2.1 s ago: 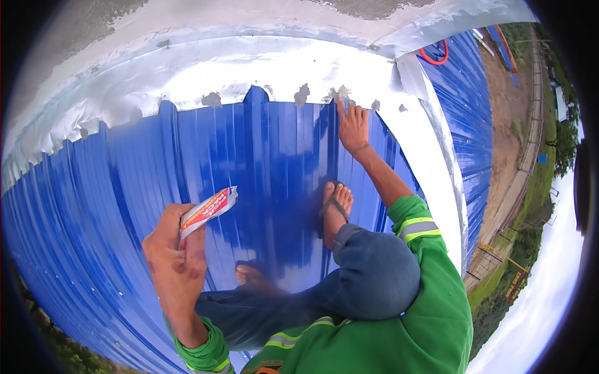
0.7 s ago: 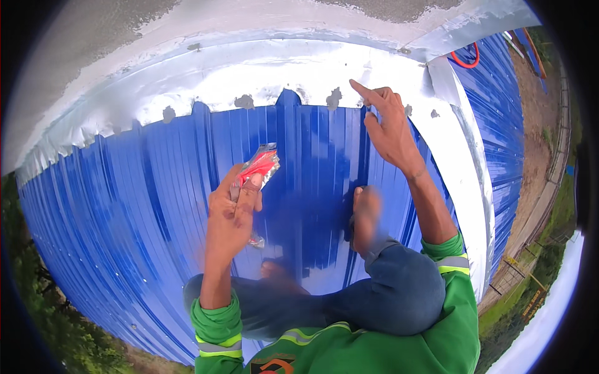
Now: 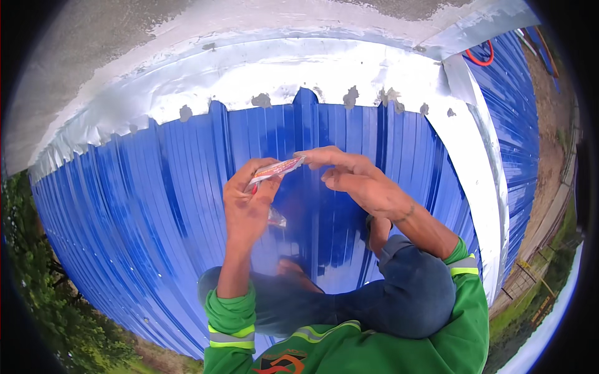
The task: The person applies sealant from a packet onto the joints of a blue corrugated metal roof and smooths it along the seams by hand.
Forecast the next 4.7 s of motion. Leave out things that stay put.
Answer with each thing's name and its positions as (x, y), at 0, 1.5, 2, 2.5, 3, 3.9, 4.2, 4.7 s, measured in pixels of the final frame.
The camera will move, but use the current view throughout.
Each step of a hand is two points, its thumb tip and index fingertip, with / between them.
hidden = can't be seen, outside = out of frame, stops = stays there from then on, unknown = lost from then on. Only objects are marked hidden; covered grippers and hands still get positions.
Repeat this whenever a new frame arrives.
red and silver foil sealant packet: (271, 172) (244, 184) (244, 189) (249, 192) (250, 195) (250, 197) (252, 195) (250, 148)
left hand: (280, 171)/(280, 165) (253, 179)/(254, 184) (251, 187)/(251, 192) (258, 189)/(255, 192) (257, 192)/(255, 197) (260, 193)/(257, 198) (261, 193)/(258, 197) (265, 147)/(264, 142)
right hand: (331, 185)/(301, 158) (387, 132)/(384, 110) (377, 127)/(378, 101) (381, 129)/(378, 106) (383, 128)/(381, 104) (375, 129)/(377, 104) (370, 132)/(369, 107) (367, 129)/(358, 102)

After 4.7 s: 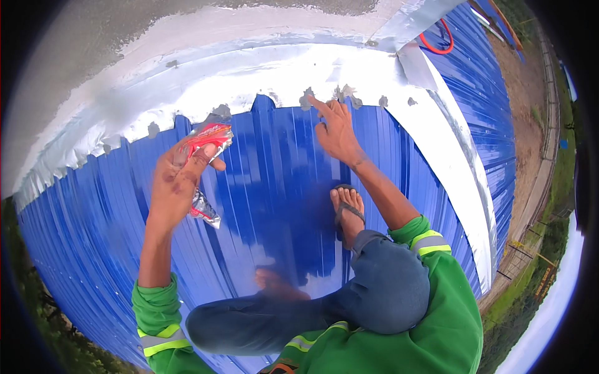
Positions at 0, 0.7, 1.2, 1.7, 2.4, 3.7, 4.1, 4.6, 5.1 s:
red and silver foil sealant packet: (202, 147) (100, 249) (141, 212) (170, 200) (187, 191) (201, 205) (204, 206) (208, 202) (193, 212)
left hand: (214, 143)/(217, 141) (80, 253)/(87, 228) (154, 196)/(150, 184) (194, 184)/(178, 181) (198, 190)/(211, 185) (203, 205)/(206, 199) (204, 204)/(207, 199) (209, 200)/(210, 198) (196, 212)/(200, 211)
right hand: (323, 125)/(311, 100) (150, 261)/(139, 206) (194, 216)/(184, 157) (213, 194)/(212, 151) (232, 217)/(235, 171) (231, 183)/(210, 173) (231, 192)/(213, 183) (233, 188)/(218, 184) (288, 105)/(271, 96)

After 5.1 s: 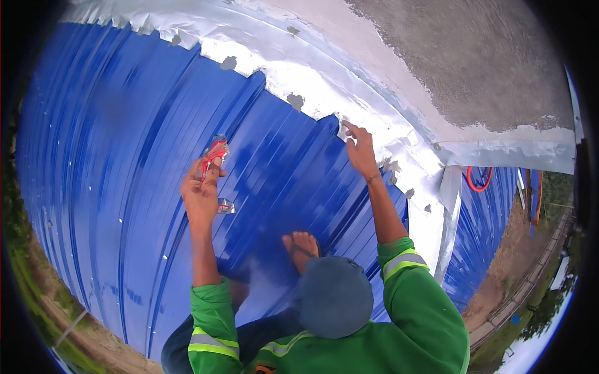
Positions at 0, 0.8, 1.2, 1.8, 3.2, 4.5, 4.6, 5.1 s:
red and silver foil sealant packet: (213, 158) (222, 165) (226, 164) (236, 165) (251, 169) (261, 170) (255, 170) (243, 170)
left hand: (218, 160)/(219, 163) (227, 168)/(225, 163) (230, 168)/(231, 161) (241, 170)/(241, 162) (255, 173)/(256, 170) (263, 171)/(261, 170) (258, 171)/(256, 168) (246, 174)/(241, 166)
right hand: (348, 141)/(342, 124) (354, 134)/(344, 114) (351, 131)/(337, 112) (358, 139)/(342, 116) (341, 128)/(333, 110) (294, 184)/(280, 168) (303, 185)/(289, 168) (351, 147)/(346, 123)

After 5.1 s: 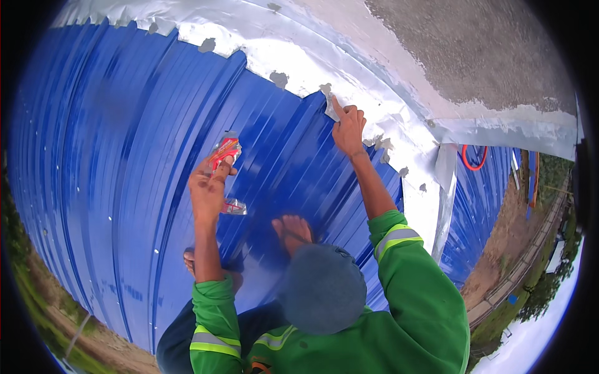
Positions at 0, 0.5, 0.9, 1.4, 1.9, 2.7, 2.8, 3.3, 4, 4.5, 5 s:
red and silver foil sealant packet: (225, 154) (226, 153) (226, 156) (233, 157) (233, 157) (246, 150) (247, 148) (249, 153) (243, 152) (233, 150) (237, 152)
left hand: (228, 159)/(223, 150) (229, 158)/(227, 150) (229, 162)/(228, 154) (236, 161)/(235, 154) (237, 161)/(235, 155) (251, 153)/(251, 150) (253, 152)/(252, 147) (254, 153)/(252, 150) (247, 156)/(245, 149) (238, 154)/(232, 145) (243, 157)/(234, 146)
right hand: (340, 125)/(334, 100) (349, 118)/(337, 97) (345, 117)/(329, 97) (345, 122)/(332, 101) (342, 125)/(332, 104) (328, 169)/(310, 141) (308, 174)/(291, 146) (286, 178)/(270, 154) (312, 170)/(301, 152) (351, 163)/(351, 143) (349, 162)/(354, 134)

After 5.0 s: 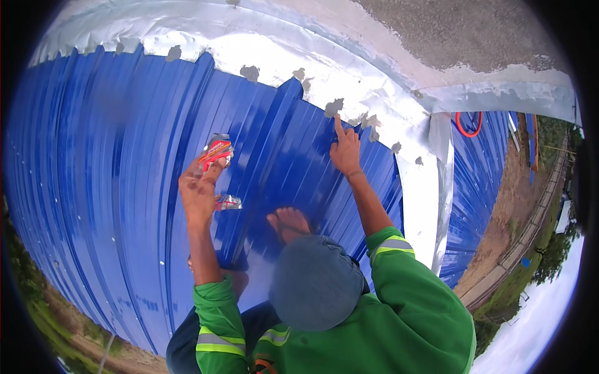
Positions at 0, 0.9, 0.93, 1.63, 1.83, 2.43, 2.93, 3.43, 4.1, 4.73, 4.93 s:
red and silver foil sealant packet: (216, 155) (215, 159) (214, 159) (219, 159) (219, 160) (222, 162) (218, 164) (226, 156) (227, 155) (229, 162) (229, 160)
left hand: (222, 160)/(213, 150) (220, 164)/(216, 153) (220, 164)/(216, 152) (224, 167)/(222, 158) (222, 168)/(221, 158) (225, 169)/(224, 161) (223, 172)/(223, 163) (232, 158)/(231, 153) (235, 158)/(233, 149) (240, 161)/(238, 156) (240, 160)/(237, 154)
right hand: (337, 145)/(338, 116) (358, 125)/(345, 105) (356, 127)/(343, 108) (345, 137)/(337, 116) (347, 144)/(338, 125) (351, 135)/(334, 117) (365, 133)/(350, 109) (351, 140)/(339, 111) (270, 176)/(253, 153) (269, 178)/(251, 157) (271, 177)/(251, 159)

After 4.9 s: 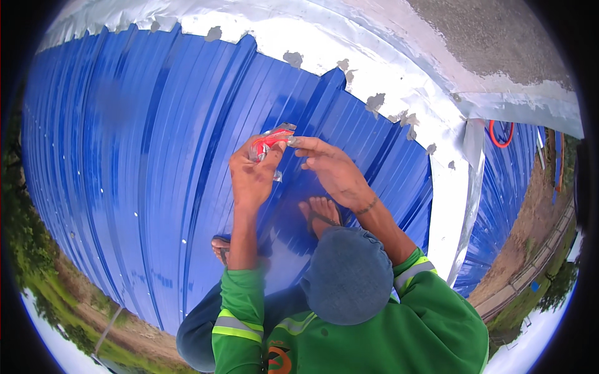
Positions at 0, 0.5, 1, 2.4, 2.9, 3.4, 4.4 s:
red and silver foil sealant packet: (271, 143) (249, 140) (243, 139) (255, 140) (256, 141) (257, 140) (266, 132)
left hand: (281, 144)/(279, 138) (262, 142)/(258, 138) (253, 141)/(252, 142) (265, 148)/(260, 138) (267, 147)/(263, 145) (267, 148)/(264, 141) (278, 133)/(272, 128)
right hand: (312, 164)/(292, 144) (355, 150)/(345, 130) (380, 123)/(368, 101) (382, 124)/(365, 105) (387, 124)/(372, 101) (390, 122)/(375, 99) (373, 168)/(372, 143)

